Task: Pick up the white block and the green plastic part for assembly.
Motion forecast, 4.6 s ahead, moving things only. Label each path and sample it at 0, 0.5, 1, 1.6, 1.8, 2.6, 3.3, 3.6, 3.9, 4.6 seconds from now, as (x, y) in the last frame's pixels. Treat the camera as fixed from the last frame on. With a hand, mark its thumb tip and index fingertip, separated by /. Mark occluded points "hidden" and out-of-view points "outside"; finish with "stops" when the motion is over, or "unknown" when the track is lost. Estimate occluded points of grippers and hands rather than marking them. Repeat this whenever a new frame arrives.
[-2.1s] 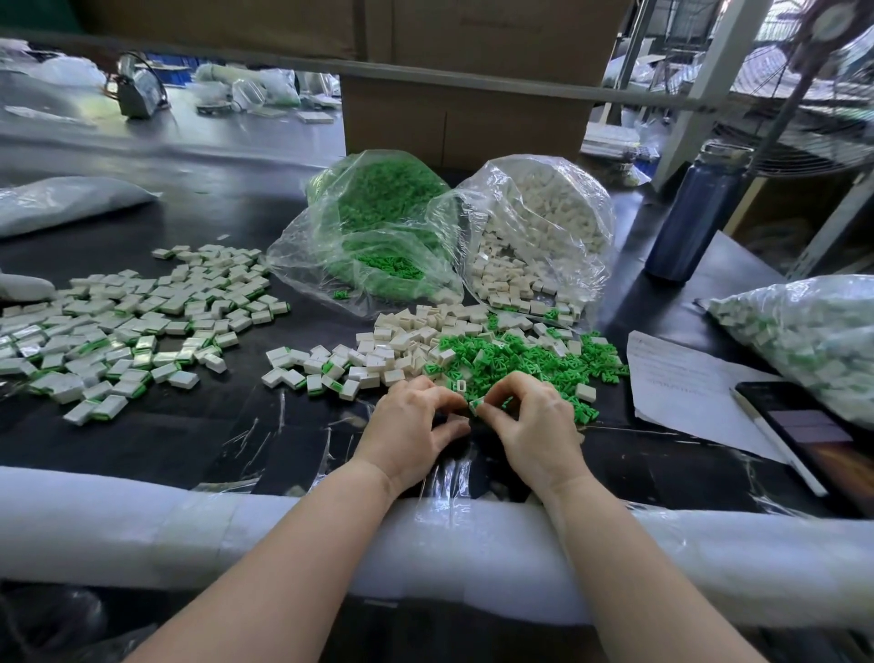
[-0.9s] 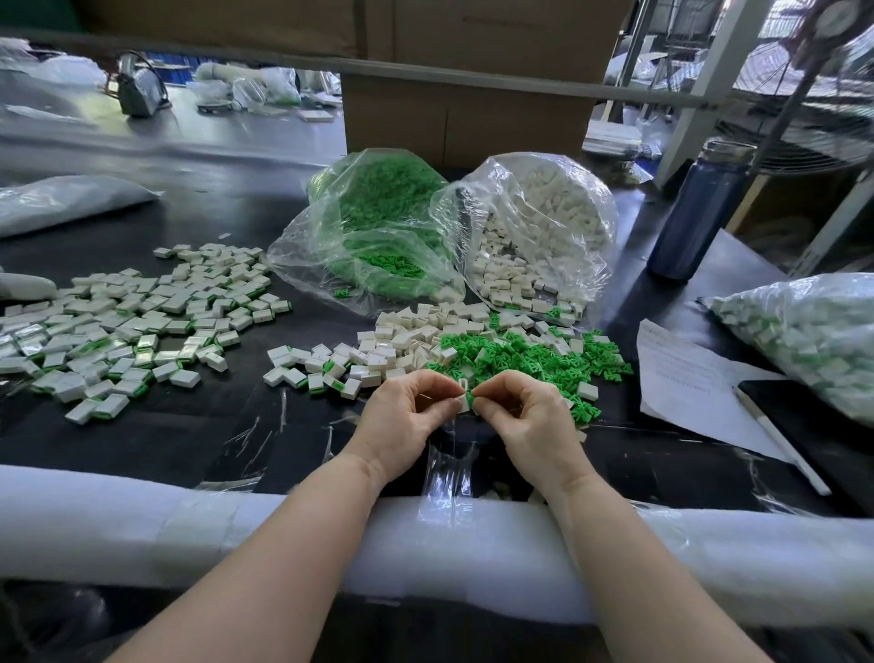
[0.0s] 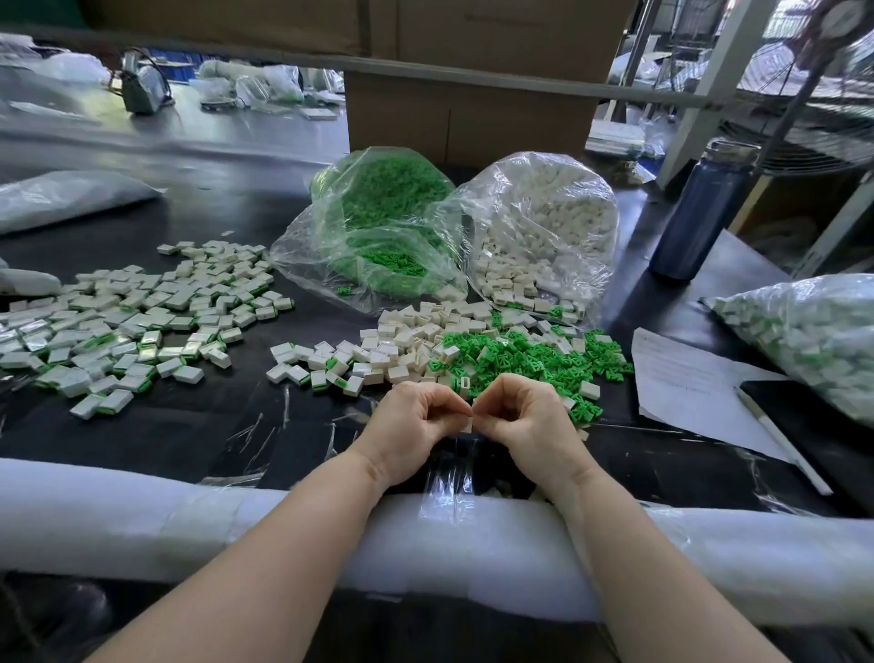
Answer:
white block: (466, 425) (458, 396) (466, 398) (470, 403) (467, 401) hidden hidden hidden hidden hidden
left hand: (470, 420)/(479, 415) (458, 388)/(467, 386) (469, 398)/(473, 391) (470, 400)/(475, 392) (469, 402)/(480, 393) (479, 412)/(489, 401) (480, 421)/(489, 412) stops
right hand: (467, 421)/(472, 413) (490, 400)/(469, 376) (474, 391)/(475, 400) (470, 396)/(472, 404) (465, 398)/(472, 404) (460, 399)/(455, 404) (463, 401)/(450, 415) stops

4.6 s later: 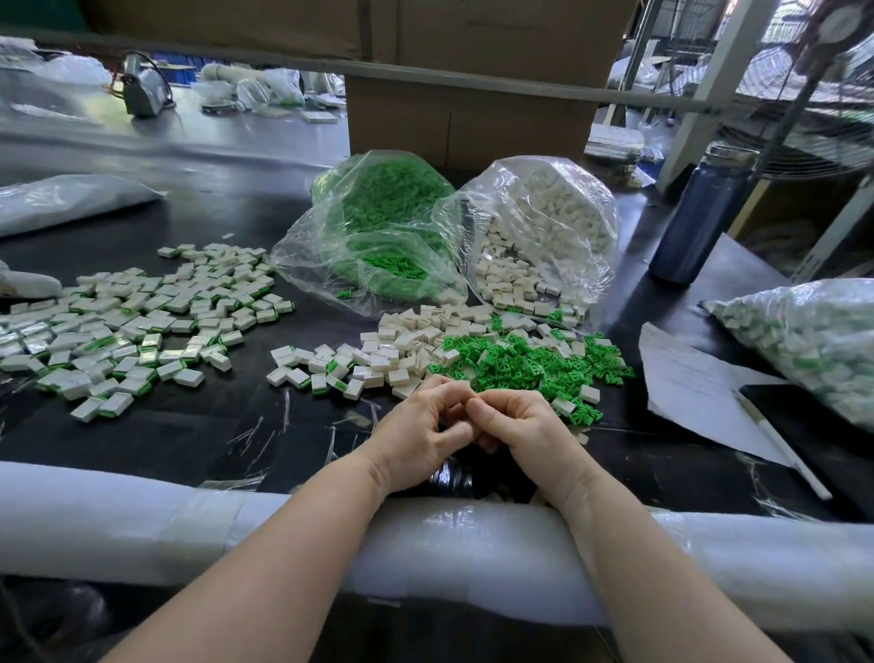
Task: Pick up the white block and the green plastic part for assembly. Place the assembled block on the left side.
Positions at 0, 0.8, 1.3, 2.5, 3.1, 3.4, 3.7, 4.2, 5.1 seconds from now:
left hand: (480, 426)/(484, 420) (476, 425)/(483, 419) (478, 432)/(487, 423) (482, 430)/(488, 421) (481, 412)/(483, 404) (472, 406)/(476, 398) (477, 412)/(481, 403) (423, 369)/(428, 348) (425, 380)/(420, 346)
right hand: (462, 403)/(448, 417) (464, 402)/(450, 418) (466, 407)/(461, 428) (465, 407)/(460, 429) (471, 383)/(453, 412) (470, 399)/(466, 395) (470, 400)/(474, 401) (481, 393)/(483, 397) (516, 393)/(509, 388)

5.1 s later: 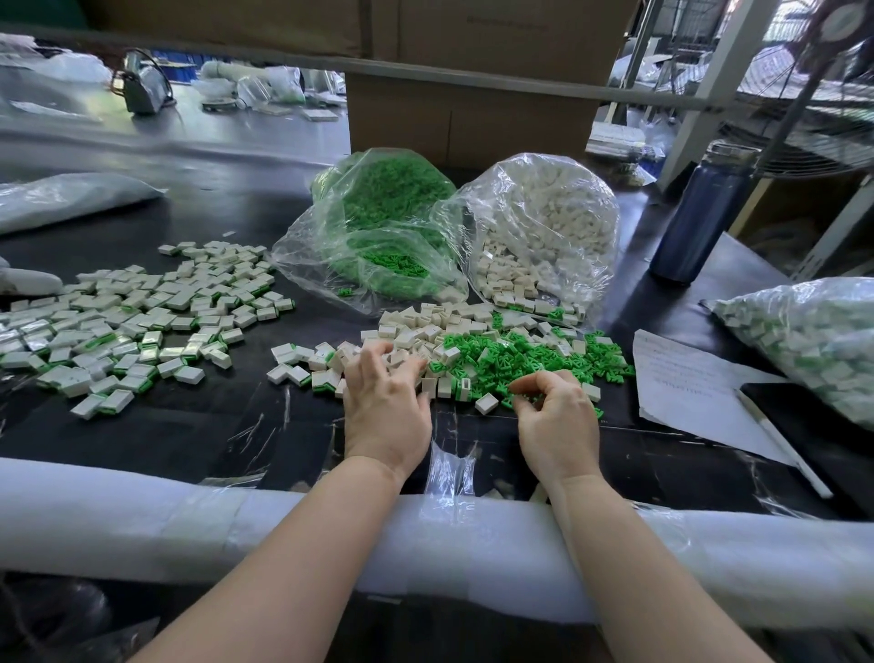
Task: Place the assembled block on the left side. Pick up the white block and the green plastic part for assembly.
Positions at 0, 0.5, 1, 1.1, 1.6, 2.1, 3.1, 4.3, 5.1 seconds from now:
white block: hidden hidden (452, 397) (453, 394) (466, 403) (465, 406) (465, 404) (466, 427) (468, 427)
left hand: (425, 378)/(420, 344) (435, 390)/(439, 378) (454, 398)/(459, 388) (455, 396)/(461, 388) (467, 404)/(472, 391) (464, 405)/(473, 395) (463, 401)/(473, 393) (467, 419)/(481, 420) (471, 417)/(481, 412)
right hand: (516, 391)/(510, 386) (504, 395)/(515, 385) (515, 375)/(509, 382) (509, 380)/(502, 386) (479, 396)/(473, 387) (474, 405)/(470, 401) (474, 400)/(476, 400) (473, 425)/(480, 417) (473, 420)/(474, 410)

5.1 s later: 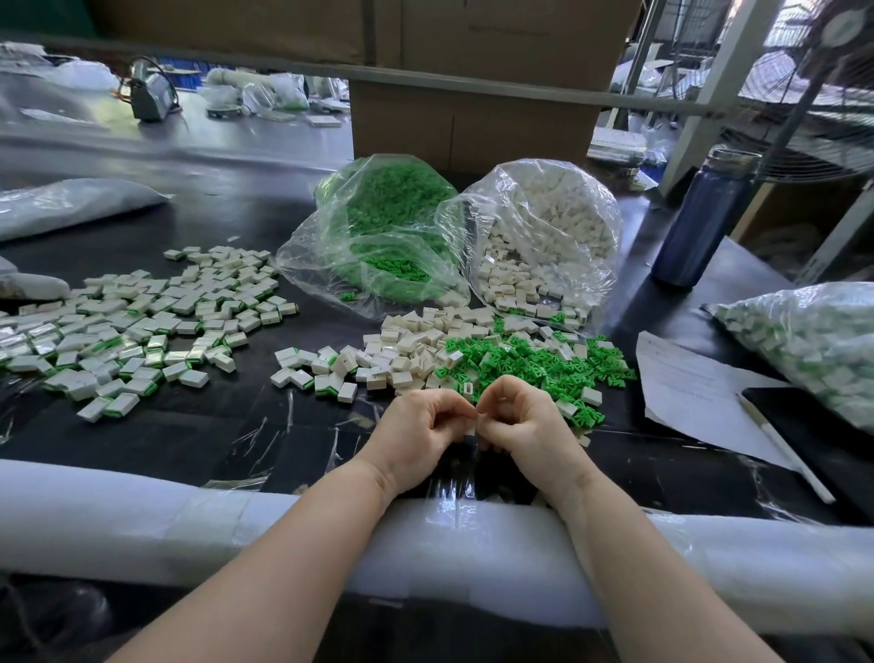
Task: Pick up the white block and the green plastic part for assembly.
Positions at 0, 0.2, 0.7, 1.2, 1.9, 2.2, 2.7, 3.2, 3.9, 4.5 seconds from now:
white block: (470, 431) (465, 414) (468, 411) (469, 419) (471, 426) (474, 409) (465, 408) (461, 402) hidden hidden
left hand: (473, 420)/(482, 416) (483, 429)/(480, 405) (469, 404)/(478, 405) (469, 413)/(476, 415) (470, 418)/(477, 420) (474, 405)/(479, 405) (464, 406)/(476, 404) (477, 409)/(487, 397) (483, 420)/(491, 409) (481, 426)/(488, 417)
right hand: (474, 424)/(475, 414) (475, 406)/(478, 404) (474, 403)/(477, 413) (472, 409)/(476, 420) (470, 417)/(473, 425) (473, 403)/(477, 412) (474, 400)/(473, 406) (466, 396)/(457, 409) (465, 405)/(450, 410) (463, 412)/(455, 418)

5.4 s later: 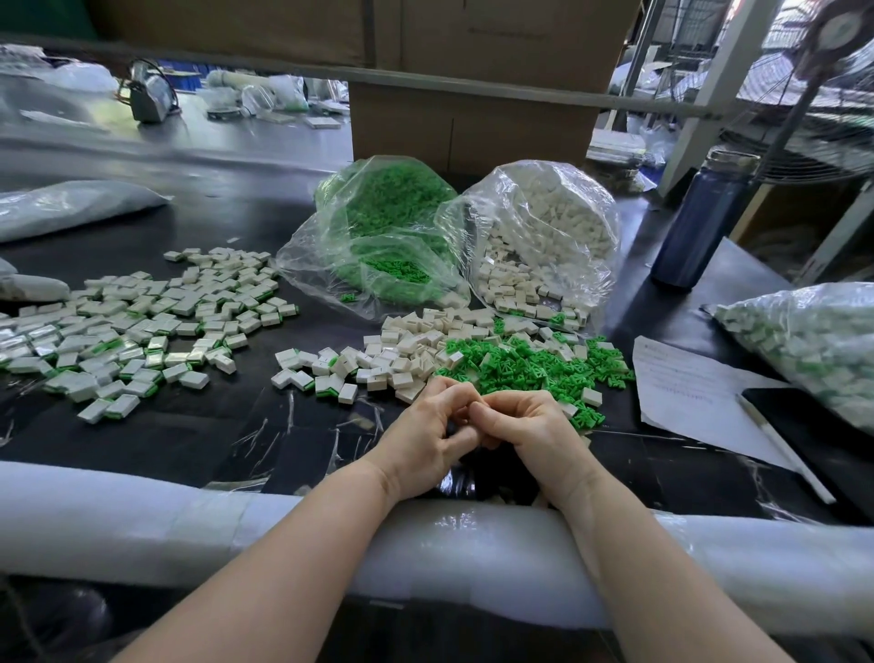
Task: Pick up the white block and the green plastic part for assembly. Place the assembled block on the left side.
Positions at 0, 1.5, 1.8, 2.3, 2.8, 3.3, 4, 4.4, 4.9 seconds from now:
left hand: (480, 426)/(490, 418) (483, 429)/(491, 422) (482, 429)/(489, 423) (479, 427)/(488, 424) (482, 428)/(489, 424) (474, 405)/(480, 395) (452, 390)/(452, 372) (380, 365)/(360, 345) (414, 383)/(414, 360)
right hand: (463, 411)/(454, 419) (466, 413)/(458, 424) (466, 414)/(458, 425) (463, 411)/(455, 422) (466, 413)/(460, 426) (478, 393)/(472, 390) (484, 391)/(487, 393) (508, 387)/(509, 392) (522, 394)/(514, 392)

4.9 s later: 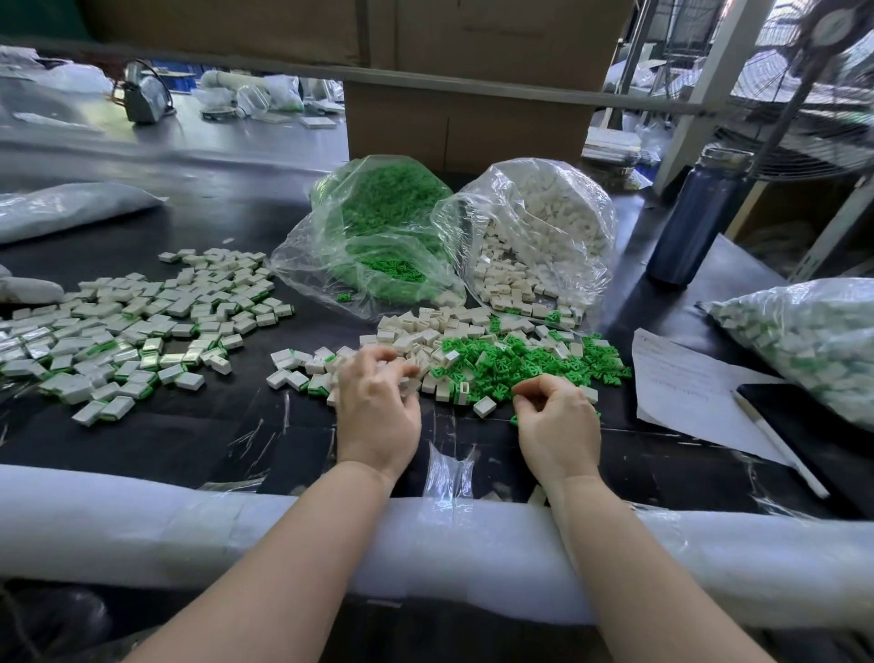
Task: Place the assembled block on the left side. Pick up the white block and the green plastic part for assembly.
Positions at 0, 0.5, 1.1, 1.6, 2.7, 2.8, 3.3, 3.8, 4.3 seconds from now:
white block: (408, 387) (425, 395) (445, 405) (446, 406) (466, 407) (466, 408) (466, 416) (466, 421) (463, 402)
green plastic part: hidden (504, 413) (502, 406) hidden (472, 400) stops
left hand: (410, 383)/(410, 359) (455, 400)/(457, 376) (448, 393)/(450, 381) (451, 397)/(449, 381) (465, 410)/(471, 400) (466, 411)/(471, 402) (463, 411)/(475, 406) (465, 415)/(477, 410) (464, 399)/(468, 398)
right hand: (517, 392)/(509, 390) (516, 392)/(505, 388) (494, 402)/(497, 397) (493, 403)/(493, 396) (471, 403)/(470, 397) (470, 407)/(469, 402) (468, 414)/(474, 406) (466, 418)/(472, 411) (474, 399)/(471, 400)

